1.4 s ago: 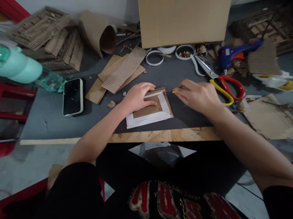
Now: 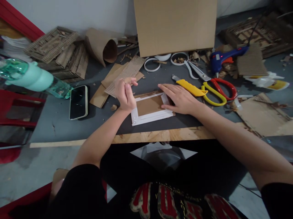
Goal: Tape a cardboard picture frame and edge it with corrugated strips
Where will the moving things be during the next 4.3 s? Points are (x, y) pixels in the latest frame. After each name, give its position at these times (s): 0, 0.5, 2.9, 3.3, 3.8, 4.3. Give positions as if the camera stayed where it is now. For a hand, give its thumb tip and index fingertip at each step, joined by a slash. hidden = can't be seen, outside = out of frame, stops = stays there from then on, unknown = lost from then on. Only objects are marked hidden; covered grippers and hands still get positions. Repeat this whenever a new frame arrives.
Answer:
cardboard picture frame with white tape: (152, 108) (156, 104) (164, 110) stops
left hand: (128, 86)/(135, 78) (156, 109)/(158, 100) (156, 114)/(161, 114) (163, 111)/(168, 104) (144, 82)/(149, 79) (149, 87)/(153, 87)
right hand: (161, 105)/(156, 86) (170, 91)/(165, 81) (196, 74)/(190, 70) (162, 63)/(166, 66) (163, 86)/(159, 89) (162, 87)/(158, 89)

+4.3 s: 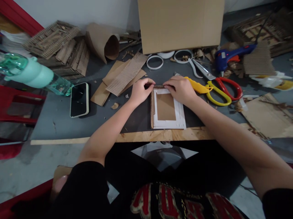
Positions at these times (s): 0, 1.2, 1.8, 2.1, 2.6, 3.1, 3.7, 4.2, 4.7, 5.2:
left hand: (151, 85)/(155, 85) (150, 89)/(154, 88) (145, 88)/(154, 87) (146, 88)/(151, 87) (146, 84)/(151, 85) (154, 92)/(155, 87) (155, 94)/(156, 88) (155, 94)/(154, 91) (155, 92)/(155, 87) (148, 85)/(151, 89)
right hand: (165, 85)/(161, 88) (165, 86)/(161, 89) (167, 83)/(161, 83) (174, 80)/(168, 69) (171, 85)/(161, 78) (169, 88)/(162, 74) (167, 87)/(160, 90) (166, 90)/(160, 91) (167, 89)/(159, 90) (168, 89)/(160, 89)

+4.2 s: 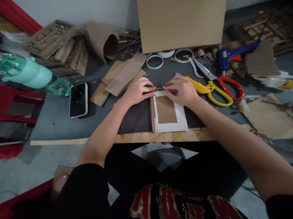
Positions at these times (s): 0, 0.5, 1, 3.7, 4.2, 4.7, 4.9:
red and yellow scissors: (216, 82) (216, 82) (216, 82) (216, 82) (215, 81) (240, 67) (216, 94)
long corrugated cardboard sheet: (126, 74) (126, 74) (126, 74) (139, 47) (140, 56) (128, 60) (136, 68)
left hand: (155, 94)/(154, 91) (155, 93)/(155, 87) (148, 86)/(151, 89) (144, 74)/(147, 75) (151, 86)/(150, 80) (144, 78)/(146, 75) (149, 85)/(148, 79)

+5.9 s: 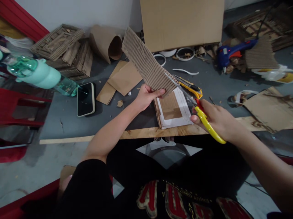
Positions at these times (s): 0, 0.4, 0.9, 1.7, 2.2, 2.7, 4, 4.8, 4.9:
red and yellow scissors: (196, 106) (196, 106) (196, 106) (198, 110) (201, 111) (201, 114) (198, 113) (192, 115) (191, 114)
long corrugated cardboard sheet: (147, 64) (141, 60) (142, 62) (130, 53) (133, 57) (137, 59) (149, 76) (149, 74) (149, 73)
left hand: (167, 89)/(162, 90) (166, 88)/(161, 89) (168, 90)/(162, 90) (158, 76)/(154, 81) (163, 82)/(159, 86) (164, 84)/(159, 86) (155, 80)/(152, 78) (159, 80)/(155, 79) (159, 79)/(155, 79)
right hand: (185, 114)/(200, 113) (184, 113)/(199, 112) (184, 111)/(199, 114) (186, 115)/(202, 121) (188, 114)/(202, 122) (190, 114)/(204, 124) (183, 117)/(204, 123) (181, 115)/(192, 126) (178, 115)/(192, 126)

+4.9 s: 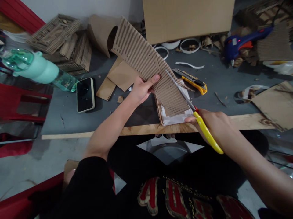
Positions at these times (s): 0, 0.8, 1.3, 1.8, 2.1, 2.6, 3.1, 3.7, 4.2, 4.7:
red and yellow scissors: (194, 111) (197, 109) (196, 114) (201, 116) (202, 116) (205, 114) (198, 104) (205, 105) (208, 112) (209, 111)
long corrugated cardboard sheet: (150, 66) (160, 74) (159, 74) (165, 80) (165, 81) (164, 81) (163, 80) (166, 80) (168, 84) (170, 86)
long thin corrugated strip: hidden hidden hidden hidden hidden hidden (192, 84) (195, 83) (195, 86) (202, 88)
left hand: (161, 73)/(156, 73) (167, 77)/(162, 79) (166, 77)/(163, 78) (159, 70)/(158, 75) (162, 74)/(161, 79) (162, 76)/(161, 80) (162, 77)/(161, 79) (161, 76)/(158, 76) (164, 79)/(161, 78) (166, 82)/(164, 78)
right hand: (181, 112)/(195, 123) (186, 112)/(196, 122) (177, 115)/(191, 122) (178, 125)/(194, 124) (188, 117)/(197, 124) (196, 118)/(199, 121) (198, 107)/(198, 110) (201, 110)/(206, 110) (205, 115)/(204, 115) (207, 118)/(210, 116)

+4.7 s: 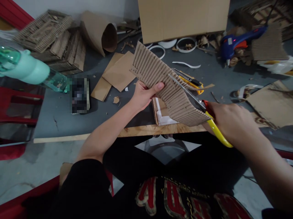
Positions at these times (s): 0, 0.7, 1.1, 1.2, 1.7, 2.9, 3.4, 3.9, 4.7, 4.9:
red and yellow scissors: (206, 110) (204, 108) (203, 109) (203, 109) (205, 108) (199, 104) (198, 104) (178, 85) (219, 70) (219, 70)
long corrugated cardboard sheet: (167, 86) (165, 84) (166, 86) (166, 85) (174, 93) (177, 102) (176, 104) (164, 93) (130, 58) (130, 58)
long thin corrugated strip: (199, 88) (200, 90) (200, 98) (202, 96) (204, 99) hidden hidden (173, 73) (193, 74) (191, 73)
left hand: (162, 82)/(161, 77) (163, 83)/(160, 76) (166, 89)/(163, 80) (167, 88)/(163, 81) (162, 84)/(160, 81) (172, 93)/(164, 93) (168, 94)/(164, 93) (157, 81)/(153, 80) (139, 48)/(134, 47) (162, 79)/(156, 63)
right hand: (204, 118)/(207, 116) (203, 118)/(206, 116) (203, 116)/(203, 114) (204, 118)/(201, 115) (200, 117)/(204, 117) (192, 114)/(201, 113) (189, 112)/(200, 117) (180, 89)/(183, 96) (216, 71)/(229, 69) (201, 71)/(202, 70)

